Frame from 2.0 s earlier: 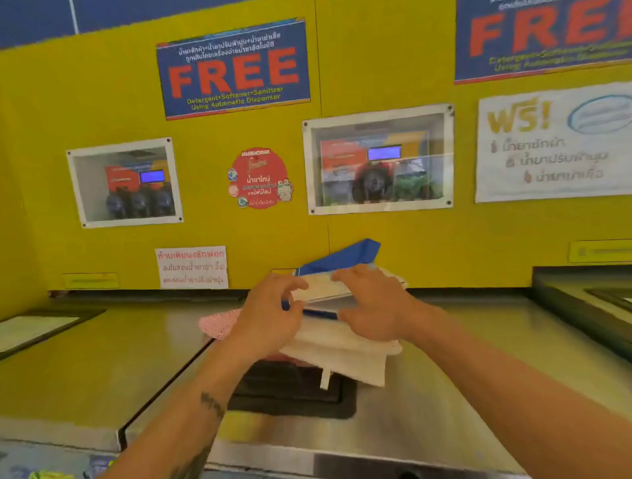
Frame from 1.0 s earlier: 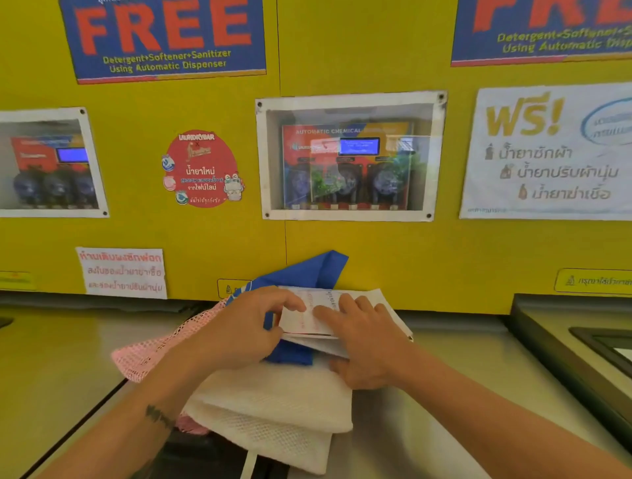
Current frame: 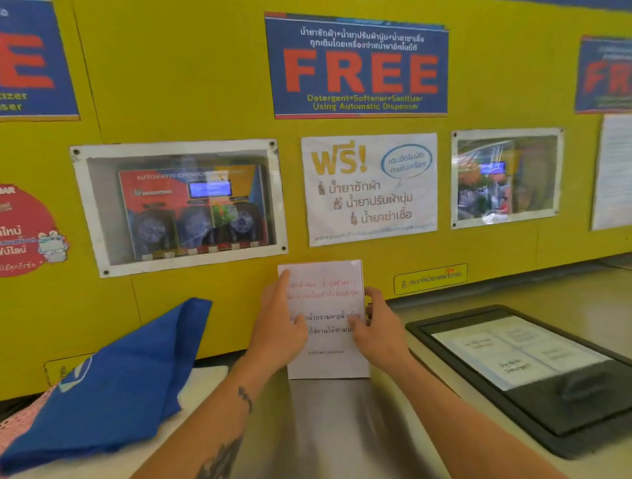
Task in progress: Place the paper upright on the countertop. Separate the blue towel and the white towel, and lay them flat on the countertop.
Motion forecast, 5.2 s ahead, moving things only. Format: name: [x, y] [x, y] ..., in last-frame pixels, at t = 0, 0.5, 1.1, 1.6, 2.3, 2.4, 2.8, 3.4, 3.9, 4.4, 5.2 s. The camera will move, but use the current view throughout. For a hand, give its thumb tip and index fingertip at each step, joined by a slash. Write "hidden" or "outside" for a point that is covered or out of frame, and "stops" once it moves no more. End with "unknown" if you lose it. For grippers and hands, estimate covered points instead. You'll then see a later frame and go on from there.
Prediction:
blue towel: [114, 385] [114, 385] [114, 385] [114, 385] [81, 418] [89, 428] [152, 415] [185, 422] [225, 448] [291, 437] [350, 438]
white towel: [158, 435] [158, 435] [158, 435] [158, 435] [158, 435] [158, 435] [158, 435] outside outside outside outside
left hand: [301, 312]/[289, 268] [298, 338]/[295, 289] [249, 334]/[266, 311] [86, 438]/[101, 393] [24, 445]/[47, 430] [28, 448]/[50, 433] [22, 471]/[32, 412] outside/[73, 419] [96, 419]/[110, 407] [154, 448]/[159, 439] [121, 433]/[150, 402]
right hand: [353, 317]/[360, 290] [355, 308]/[361, 284] [347, 312]/[368, 276] [122, 398]/[138, 351] [101, 454]/[116, 401] [69, 450]/[109, 368] [91, 465]/[107, 389] [136, 462]/[117, 425] [156, 473]/[175, 378] [260, 443]/[210, 427] [280, 447]/[265, 397]

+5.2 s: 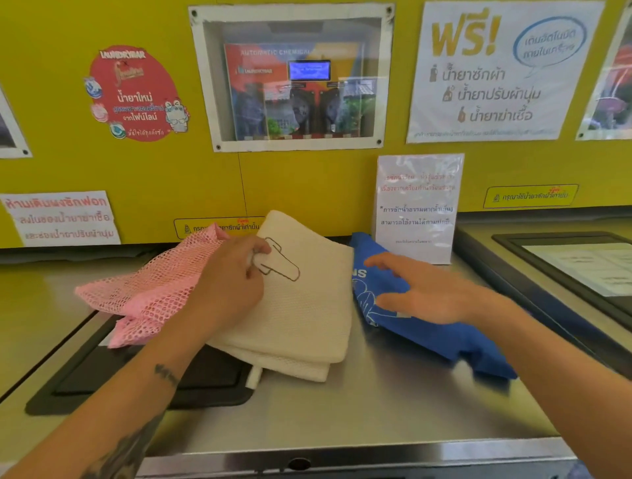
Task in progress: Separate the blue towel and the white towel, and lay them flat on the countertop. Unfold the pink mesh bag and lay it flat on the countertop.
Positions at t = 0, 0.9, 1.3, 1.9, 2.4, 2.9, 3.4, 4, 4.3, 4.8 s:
blue towel: [420, 318] [452, 266] stops
white towel: [291, 301] [392, 311] [310, 273] stops
pink mesh bag: [158, 286] [208, 283] [219, 289] [195, 297] [198, 306] [199, 315] [105, 290] [126, 357] [83, 308] [51, 309]
left hand: [251, 267]/[271, 249] [242, 290]/[249, 267] [179, 283]/[192, 266] [91, 275]/[100, 275] [61, 266]/[70, 273] [94, 318]/[103, 306] outside [34, 359]/[40, 308] outside outside
right hand: [377, 299]/[363, 263] [367, 315]/[347, 292] [247, 297]/[243, 250] [185, 337]/[176, 318] [203, 271]/[191, 275] [156, 289]/[154, 280] outside [102, 302]/[118, 279] [161, 273]/[158, 259] [37, 303]/[27, 302]

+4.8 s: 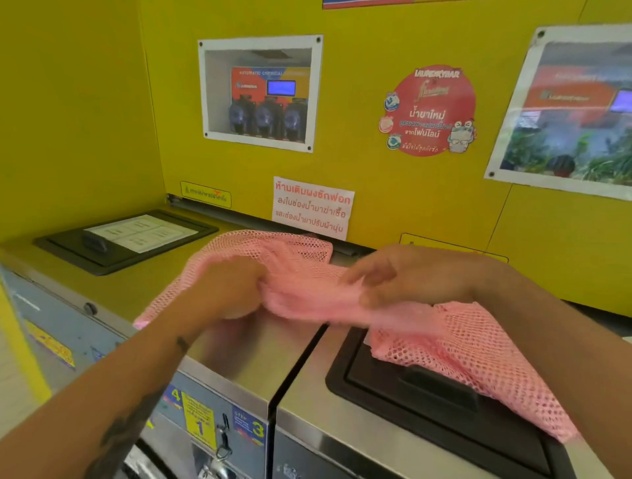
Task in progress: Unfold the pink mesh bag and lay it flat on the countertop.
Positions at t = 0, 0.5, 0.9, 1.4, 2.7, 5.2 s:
pink mesh bag: [281, 278] [290, 331] [283, 330] [285, 327] [277, 340] [277, 335]
left hand: [252, 288]/[264, 288] [311, 324]/[312, 298] [354, 299]/[352, 290] [329, 273]/[332, 278] [260, 256]/[247, 243] [263, 273]/[254, 256]
right hand: [361, 294]/[345, 288] [361, 310]/[350, 297] [397, 316]/[375, 295] [407, 273]/[395, 269] [338, 316]/[341, 295] [308, 327]/[305, 291]

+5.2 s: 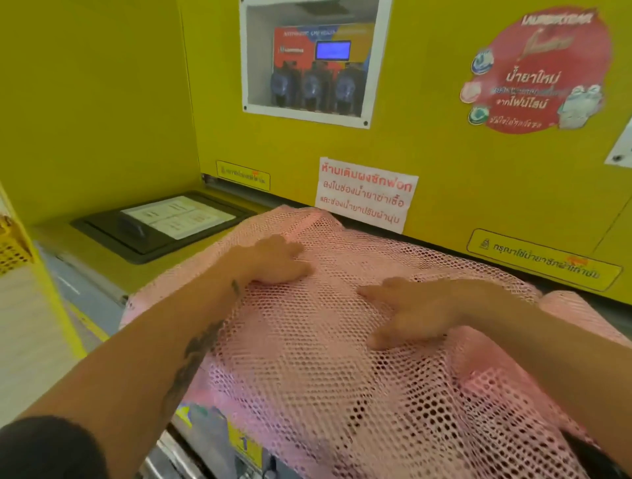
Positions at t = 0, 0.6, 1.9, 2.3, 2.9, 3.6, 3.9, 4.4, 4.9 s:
pink mesh bag: [326, 341] [319, 326] [303, 300] stops
pink mesh bag: [553, 346] [553, 346] outside outside [616, 449] [570, 416] [493, 399] [384, 352] [303, 312]
left hand: [311, 270]/[299, 248] [258, 274]/[240, 249] [607, 393]/[622, 347] outside outside/[609, 433] [583, 258]/[572, 243] [499, 185]/[510, 153] [249, 258]/[269, 257] [194, 223]/[189, 194]
right hand: [369, 341]/[360, 293] [372, 357]/[370, 304] outside outside outside outside [594, 343]/[540, 299] [481, 230]/[473, 227] [348, 209]/[341, 187]

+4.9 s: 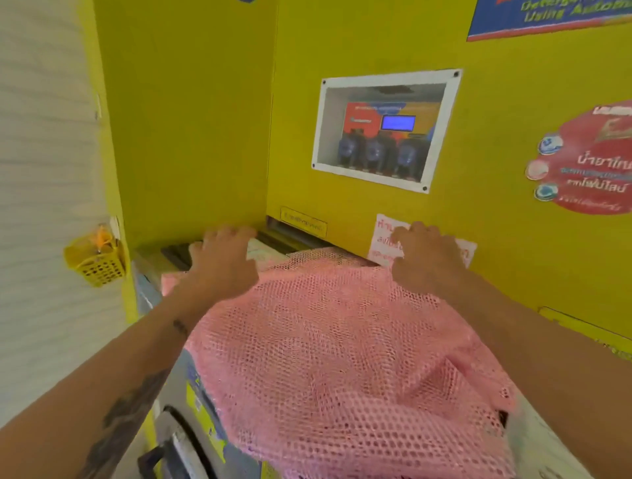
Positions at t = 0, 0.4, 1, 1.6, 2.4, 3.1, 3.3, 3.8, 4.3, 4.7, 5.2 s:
pink mesh bag: [346, 365] [344, 365] [368, 351] [392, 391] [431, 373] [415, 395] [417, 397] [420, 435] [359, 369] [355, 358] [360, 358]
left hand: [260, 266]/[260, 240] [306, 309]/[310, 292] [422, 381]/[446, 391] outside [412, 391]/[416, 386] outside outside [405, 317]/[413, 315] [328, 277]/[326, 286] [343, 288]/[342, 289] [340, 294]/[351, 286]
right hand: [401, 269]/[396, 247] [478, 330]/[459, 329] [562, 339]/[558, 337] [574, 395]/[565, 399] [568, 391]/[567, 394] [547, 412]/[520, 378] [584, 427]/[556, 397] [476, 395]/[461, 363] [390, 306]/[383, 282] [386, 299]/[382, 290] [393, 298]/[379, 300]

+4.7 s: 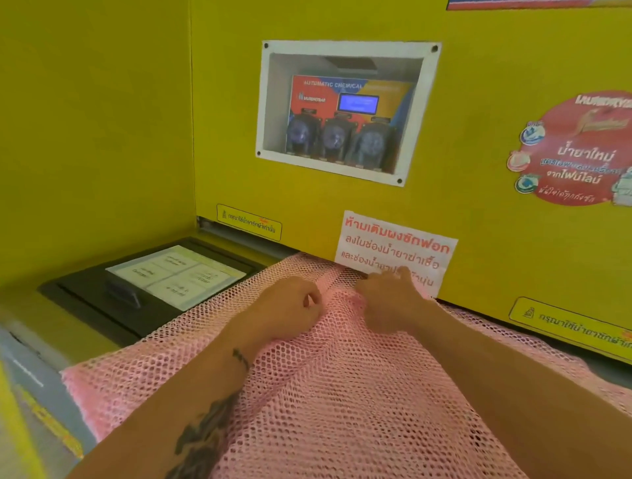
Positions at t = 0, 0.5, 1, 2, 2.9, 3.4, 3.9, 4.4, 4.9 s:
pink mesh bag: [163, 351] [163, 351] [163, 351] [163, 351] [163, 351] [163, 351] [163, 351] [294, 395] [283, 362]
pink mesh bag: [351, 390] [365, 396] [359, 389] [307, 376] [363, 411] [376, 439] [420, 469] outside [486, 473]
left hand: [325, 308]/[322, 308] [324, 317]/[336, 306] [331, 286]/[344, 281] [294, 298]/[290, 281] [351, 303]/[350, 302] [388, 332]/[389, 328] outside outside outside
right hand: [371, 311]/[364, 301] [391, 315]/[374, 319] [385, 263]/[378, 260] [304, 288]/[307, 288] [474, 360]/[468, 345] [542, 371]/[562, 380] [615, 443]/[588, 430] outside [535, 323]/[504, 317]

